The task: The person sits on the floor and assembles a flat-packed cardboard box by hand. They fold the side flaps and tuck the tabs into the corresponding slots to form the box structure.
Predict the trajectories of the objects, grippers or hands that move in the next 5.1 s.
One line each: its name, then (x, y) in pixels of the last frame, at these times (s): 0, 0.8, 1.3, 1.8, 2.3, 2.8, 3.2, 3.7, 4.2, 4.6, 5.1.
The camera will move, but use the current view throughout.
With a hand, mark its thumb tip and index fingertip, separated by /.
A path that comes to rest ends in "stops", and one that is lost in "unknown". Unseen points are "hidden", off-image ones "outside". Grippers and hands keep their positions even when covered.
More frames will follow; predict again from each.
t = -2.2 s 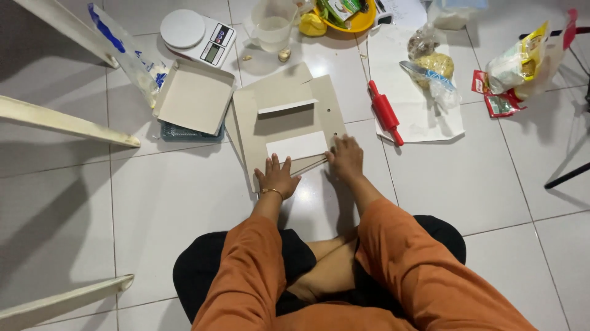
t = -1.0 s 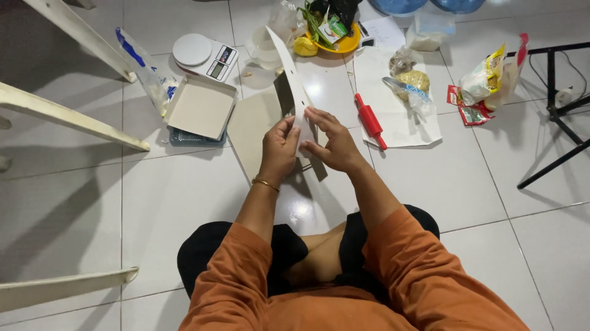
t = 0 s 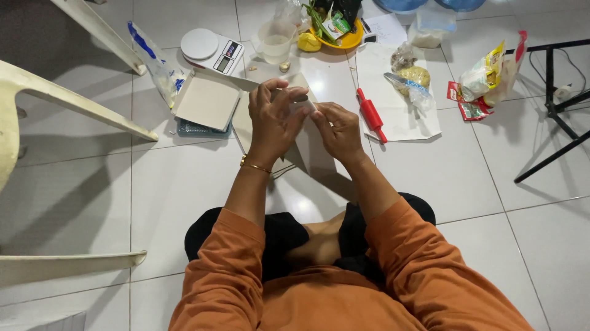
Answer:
white and grey folding cardboard box: (302, 131) (302, 124) (288, 98) (297, 113) (298, 123) (301, 129) (301, 126) (303, 127) (303, 119) (304, 122) (311, 112)
left hand: (307, 107)/(306, 90) (327, 105)/(320, 99) (277, 97)/(272, 86) (286, 119)/(291, 108) (292, 109)/(276, 89) (302, 102)/(300, 102) (298, 98)/(295, 102) (280, 92)/(277, 101) (228, 89)/(231, 100) (215, 102)/(218, 109) (288, 108)/(277, 88)
right hand: (314, 111)/(305, 107) (322, 104)/(317, 103) (287, 152)/(285, 141) (303, 98)/(313, 64) (308, 107)/(299, 101) (305, 110)/(304, 102) (303, 107)/(305, 108) (303, 100)/(305, 106) (361, 86)/(376, 69) (362, 85)/(358, 70) (331, 94)/(332, 93)

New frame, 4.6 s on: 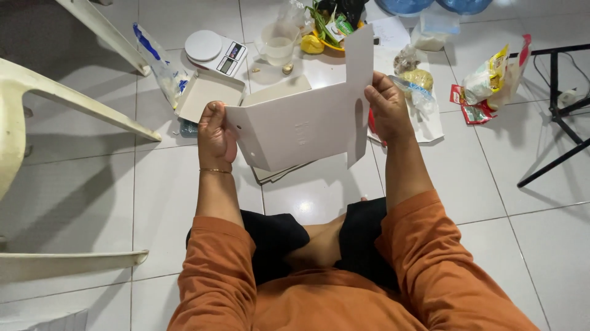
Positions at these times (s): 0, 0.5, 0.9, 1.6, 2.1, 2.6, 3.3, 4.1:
white and grey folding cardboard box: (306, 124) (313, 114) (311, 119) (313, 129) (309, 130) (304, 113) (318, 105) (309, 124)
left hand: (218, 103)/(221, 110) (290, 110)/(280, 90) (310, 111)/(300, 89) (307, 114)/(308, 107) (296, 112)/(296, 110) (262, 100)/(266, 106) (281, 104)/(246, 80) (302, 105)/(299, 102)
right hand: (365, 88)/(361, 72) (334, 97)/(335, 95) (318, 102)/(317, 101) (307, 107)/(311, 88) (310, 95)/(309, 98) (297, 100)/(319, 52) (329, 86)/(359, 35) (312, 104)/(308, 92)

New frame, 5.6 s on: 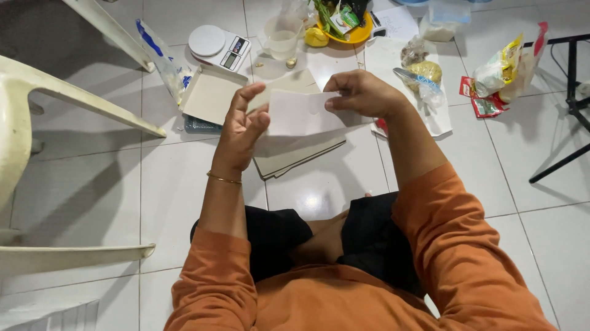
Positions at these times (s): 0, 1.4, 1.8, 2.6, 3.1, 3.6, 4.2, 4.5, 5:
white and grey folding cardboard box: (304, 115) (266, 90) (279, 88) (300, 69) (313, 111) (297, 110) (284, 105) (281, 100) (274, 85)
left hand: (260, 112)/(256, 85) (286, 104)/(289, 104) (300, 100)/(304, 98) (319, 127)/(326, 109) (306, 143)/(299, 145) (305, 135)/(305, 138) (301, 131)/(303, 129) (304, 127)/(303, 125) (299, 121)/(301, 114)
right hand: (329, 108)/(325, 102) (328, 116)/(327, 116) (317, 122)/(313, 120) (325, 117)/(327, 121) (322, 137)/(322, 142) (315, 137)/(316, 143) (310, 126)/(313, 131) (308, 122)/(312, 127) (310, 112)/(312, 116)

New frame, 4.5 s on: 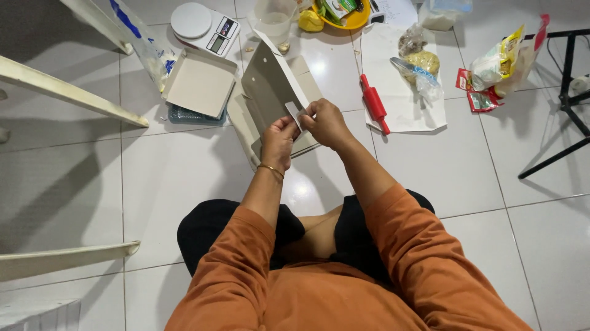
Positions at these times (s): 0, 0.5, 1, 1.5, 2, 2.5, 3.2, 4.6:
white and grey folding cardboard box: (273, 92) (265, 76) (258, 63) (238, 62) (248, 83) (270, 67) (282, 88) (295, 92)
left hand: (297, 121)/(296, 118) (292, 115)/(295, 108) (296, 110)/(301, 100) (291, 100)/(284, 96) (292, 98)/(290, 97) (269, 77)/(261, 67) (266, 76)/(277, 71) (298, 105)/(295, 105)
right hand: (302, 117)/(306, 122) (305, 107)/(306, 111) (307, 105)/(306, 107) (297, 107)/(301, 103) (291, 114)/(304, 103) (311, 112)/(331, 117) (304, 95)/(309, 87) (328, 96)/(327, 96)

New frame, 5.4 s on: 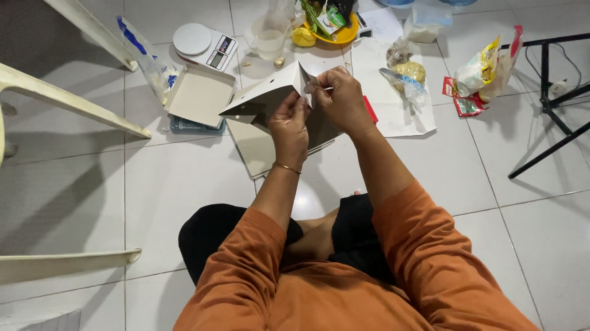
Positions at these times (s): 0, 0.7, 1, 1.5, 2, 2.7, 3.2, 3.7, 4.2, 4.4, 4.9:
white and grey folding cardboard box: (290, 103) (292, 107) (288, 102) (282, 105) (277, 106) (276, 97) (275, 96) (271, 104) (269, 78) (277, 81) (284, 96)
left hand: (303, 98)/(301, 91) (302, 101)/(298, 92) (297, 99)/(296, 91) (294, 102)/(292, 98) (292, 101)/(292, 98) (286, 102)/(291, 99) (288, 103)/(288, 102) (285, 95)/(286, 102) (306, 127)/(316, 124) (316, 130)/(317, 126) (256, 88)/(276, 78)
right hand: (313, 87)/(316, 88) (310, 91)/(311, 92) (307, 91)/(308, 93) (303, 91)/(304, 94) (305, 96)/(307, 96) (301, 100)/(301, 99) (299, 101)/(301, 101) (293, 108)/(293, 107) (284, 103)/(304, 44) (295, 108)/(311, 61) (324, 129)/(338, 101)

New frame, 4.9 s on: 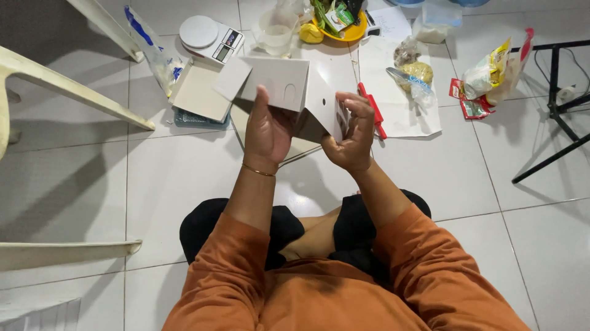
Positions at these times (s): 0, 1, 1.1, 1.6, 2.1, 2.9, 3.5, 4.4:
white and grey folding cardboard box: (290, 94) (262, 82) (261, 81) (259, 95) (263, 113) (265, 86) (262, 77) (252, 93)
left hand: (263, 85)/(283, 75) (304, 96)/(311, 96) (306, 105)/(311, 102) (305, 108)/(308, 104) (292, 98)/(286, 96) (302, 110)/(305, 110) (298, 109)/(301, 107) (303, 108)/(302, 101)
right hand: (330, 128)/(346, 100) (303, 115)/(320, 99) (306, 112)/(320, 98) (311, 104)/(315, 98) (311, 102)/(316, 101) (310, 104)/(316, 104) (312, 104)/(312, 103) (308, 100)/(312, 103)

